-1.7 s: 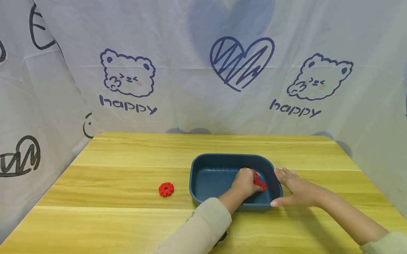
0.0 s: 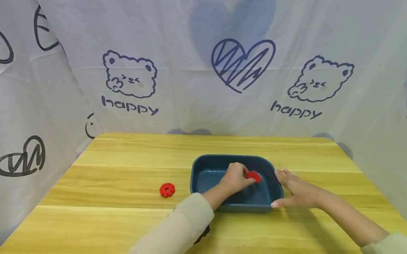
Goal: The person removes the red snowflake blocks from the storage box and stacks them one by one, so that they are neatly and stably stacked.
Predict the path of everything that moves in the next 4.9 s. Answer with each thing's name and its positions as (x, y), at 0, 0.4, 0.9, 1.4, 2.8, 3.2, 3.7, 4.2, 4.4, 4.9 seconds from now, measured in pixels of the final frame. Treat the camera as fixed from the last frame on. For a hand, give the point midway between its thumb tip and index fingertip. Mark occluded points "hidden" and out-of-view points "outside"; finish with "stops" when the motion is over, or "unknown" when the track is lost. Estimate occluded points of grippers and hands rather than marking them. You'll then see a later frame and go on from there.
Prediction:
red snowflake block: (252, 176) (248, 175) (242, 174) (230, 174) (195, 175) (181, 175) (168, 186) stops
left hand: (248, 175) (243, 173) (237, 173) (225, 173) (192, 175) (179, 176) (167, 186) stops

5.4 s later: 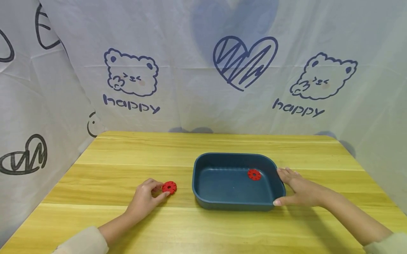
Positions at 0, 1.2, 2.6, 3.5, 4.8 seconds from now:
left hand: (167, 187) (189, 160) (234, 159) (254, 165) (248, 176)

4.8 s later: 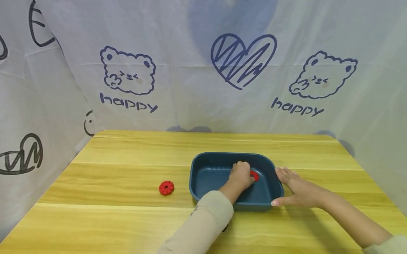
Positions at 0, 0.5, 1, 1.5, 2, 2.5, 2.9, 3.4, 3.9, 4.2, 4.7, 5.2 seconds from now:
red snowflake block: (253, 176) (249, 176) (247, 172) (240, 169) (230, 170) (214, 173) (203, 175) (189, 177) (173, 180) (168, 184) stops
left hand: (246, 175) (242, 175) (241, 170) (235, 168) (225, 170) (210, 174) (199, 176) (186, 177) (170, 180) (166, 185) stops

